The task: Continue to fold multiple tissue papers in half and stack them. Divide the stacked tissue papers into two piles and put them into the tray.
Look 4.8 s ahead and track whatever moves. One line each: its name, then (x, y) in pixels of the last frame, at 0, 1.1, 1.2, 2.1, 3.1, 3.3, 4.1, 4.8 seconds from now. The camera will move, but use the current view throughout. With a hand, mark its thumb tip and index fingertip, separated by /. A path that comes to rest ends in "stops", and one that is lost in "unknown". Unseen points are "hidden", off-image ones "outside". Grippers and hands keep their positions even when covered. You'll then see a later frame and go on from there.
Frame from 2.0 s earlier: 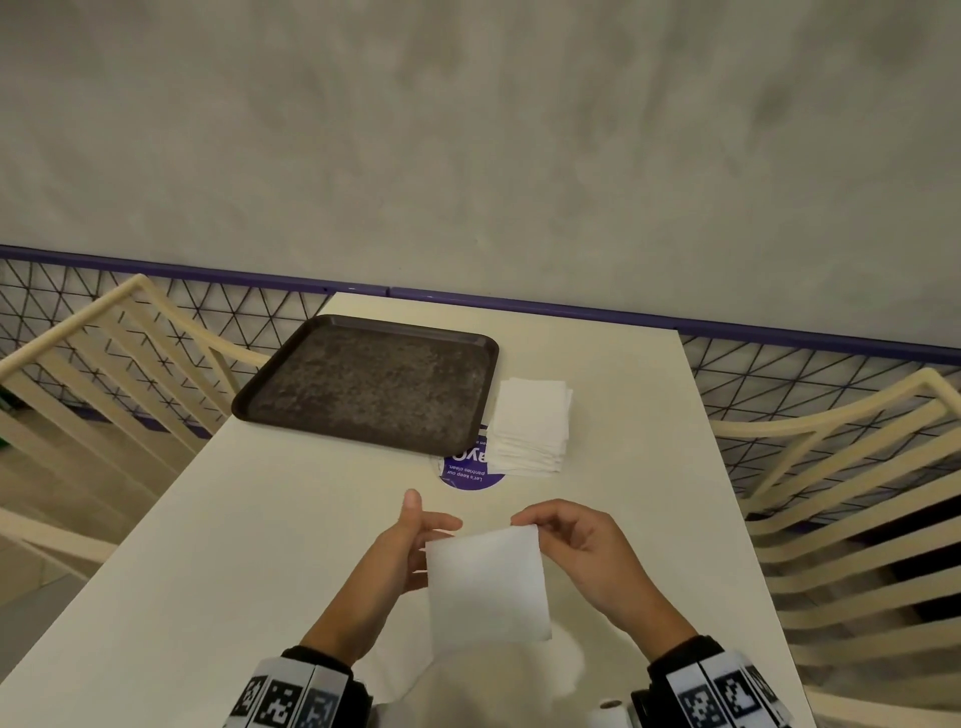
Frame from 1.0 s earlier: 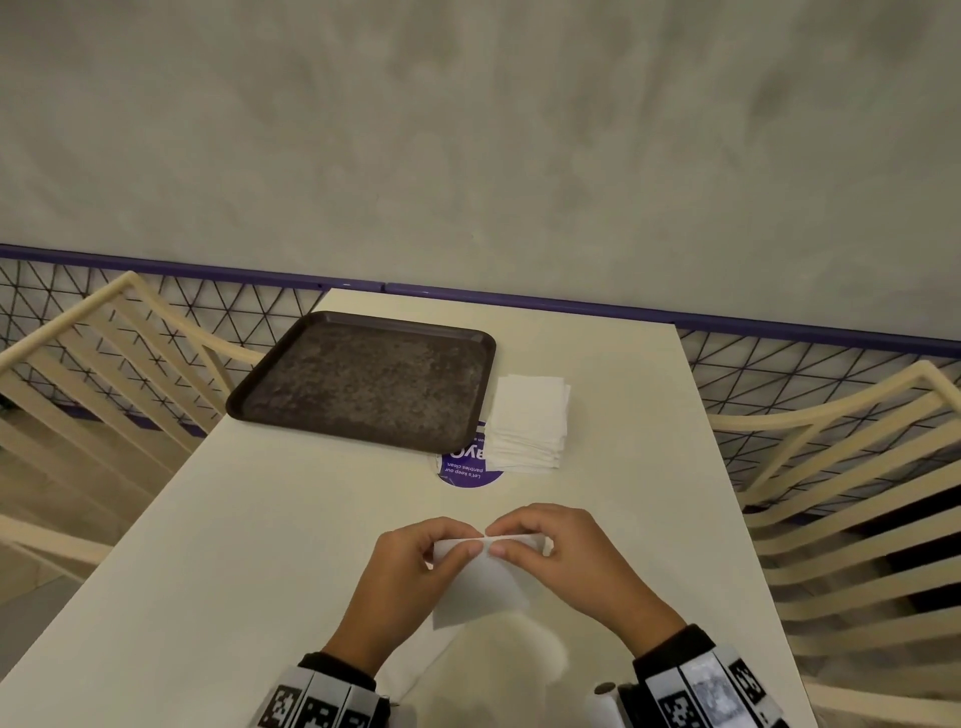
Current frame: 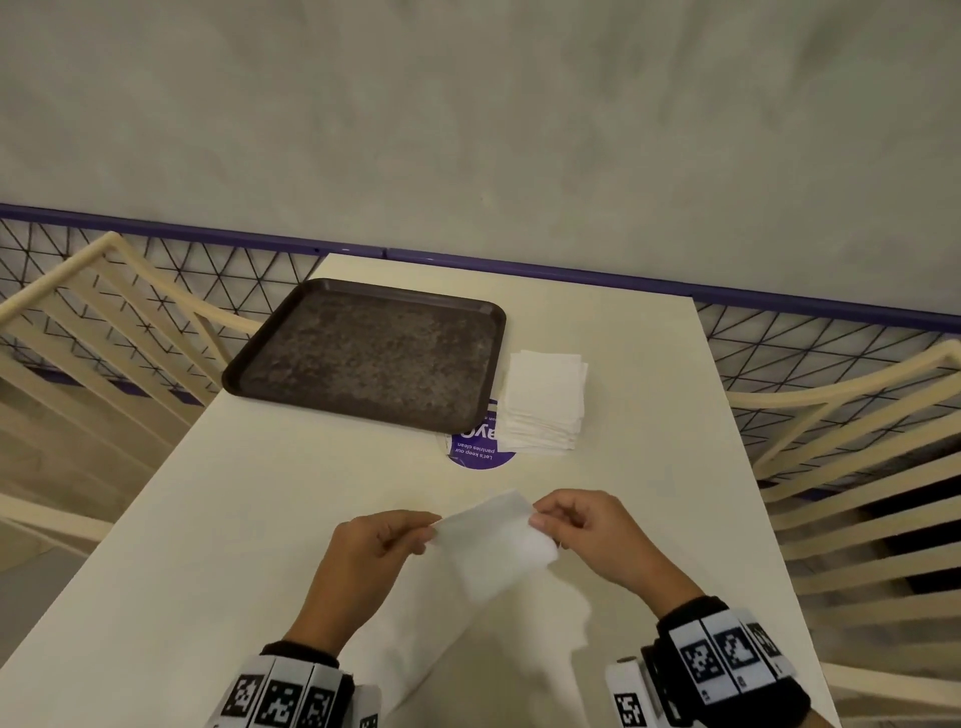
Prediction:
white tissue paper: (494, 543) (545, 383) (545, 383) (545, 383) (545, 383) (545, 383) hidden hidden
white tissue paper: (416, 627) (415, 567) (427, 559) (501, 585) (502, 591) (504, 574) (546, 375) (540, 403)
left hand: (428, 532)/(445, 524) (415, 537)/(400, 550) (418, 527)/(416, 527) (440, 541)/(472, 541) (478, 543)/(481, 543) (456, 525)/(486, 529) (503, 371)/(497, 384) (533, 407)/(516, 410)
right hand: (531, 521)/(532, 521) (507, 463)/(517, 473) (483, 494)/(490, 520) (539, 541)/(506, 544) (517, 535)/(517, 545) (529, 531)/(530, 530) (572, 369)/(574, 374) (545, 408)/(550, 429)

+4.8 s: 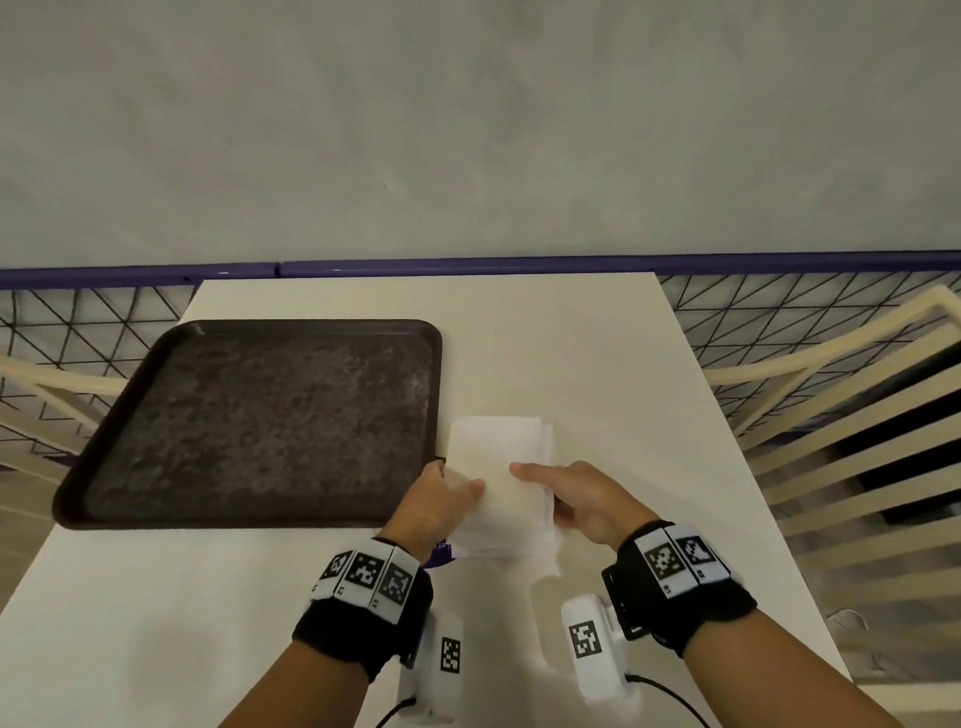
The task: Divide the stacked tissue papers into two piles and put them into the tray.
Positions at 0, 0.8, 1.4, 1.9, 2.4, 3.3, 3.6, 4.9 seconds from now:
stack of folded white tissues: (500, 492) (494, 689) (486, 665) (485, 668) (488, 654) (486, 640) (488, 638) (462, 679)
left hand: (490, 476)/(469, 471) outside/(461, 613) (497, 719)/(451, 594) (442, 660)/(449, 570) (446, 588)/(438, 548) (503, 668)/(462, 572) (492, 662)/(440, 578) (464, 627)/(434, 627)
right hand: (506, 474)/(516, 491) outside/(529, 572) (507, 697)/(520, 587) (494, 724)/(512, 566) (490, 719)/(513, 565) (498, 682)/(515, 558) (486, 674)/(509, 558) (461, 656)/(495, 611)

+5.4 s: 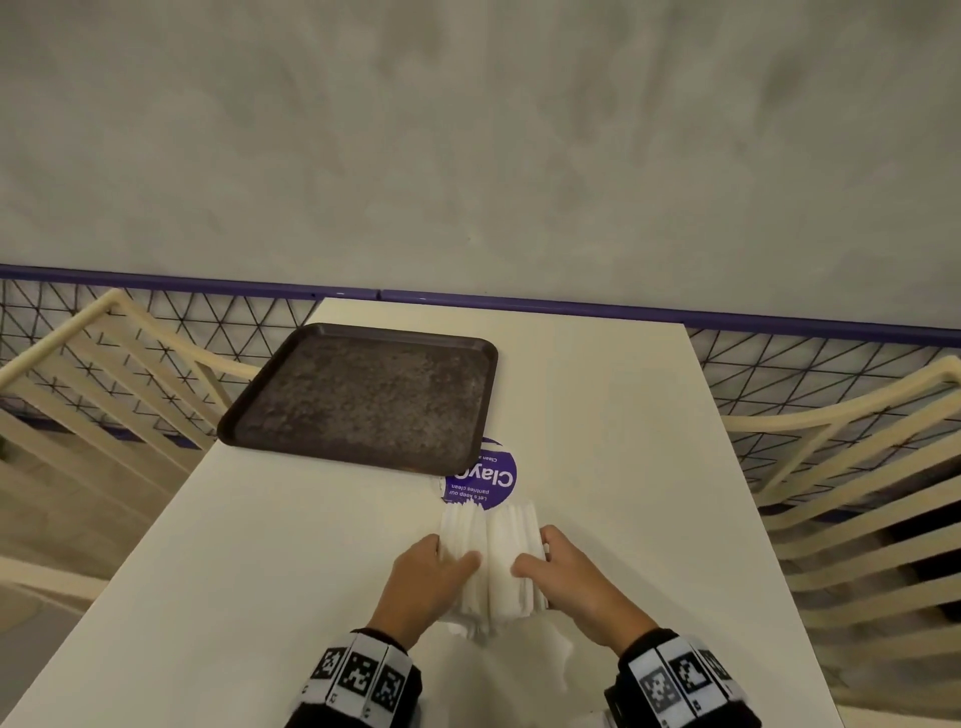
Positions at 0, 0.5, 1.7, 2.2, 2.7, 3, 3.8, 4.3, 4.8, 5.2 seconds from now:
stack of folded white tissues: (466, 561) (428, 570) (279, 416) (296, 397) (327, 392) (326, 391) (327, 386) (325, 401) stops
smaller pile of folded white tissues: (515, 558) (478, 565) (433, 415) (417, 402) (417, 402) (417, 402) (417, 402) (417, 402) (432, 414) (421, 420)
left hand: (475, 548)/(459, 558) (436, 555)/(423, 563) (255, 406)/(268, 401) (273, 394)/(281, 374) (307, 406)/(309, 371) (309, 403)/(309, 365) (307, 393)/(312, 369) (305, 396)/(294, 394) (367, 406)/(370, 389) (399, 412)/(391, 397)
right hand: (511, 560)/(515, 542) (450, 586)/(474, 539) (440, 418)/(466, 418) (305, 407)/(324, 376) (331, 416)/(360, 374) (333, 415)/(352, 378) (332, 401)/(344, 377) (339, 400)/(369, 390) (432, 401)/(477, 402) (430, 421)/(453, 419)

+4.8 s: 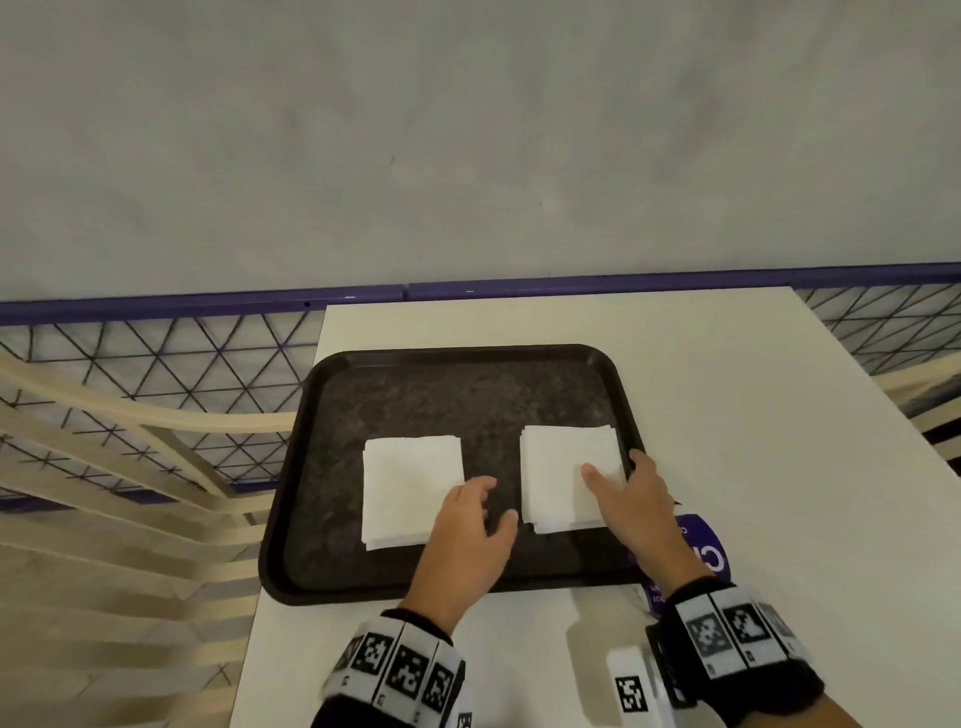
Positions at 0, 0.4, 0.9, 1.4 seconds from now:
left hand: (513, 502)/(495, 465) (550, 495)/(510, 462) (561, 496)/(527, 435) (555, 504)/(536, 441)
right hand: (581, 464)/(630, 448) (581, 491)/(595, 474) (589, 504)/(600, 442) (593, 501)/(600, 444)

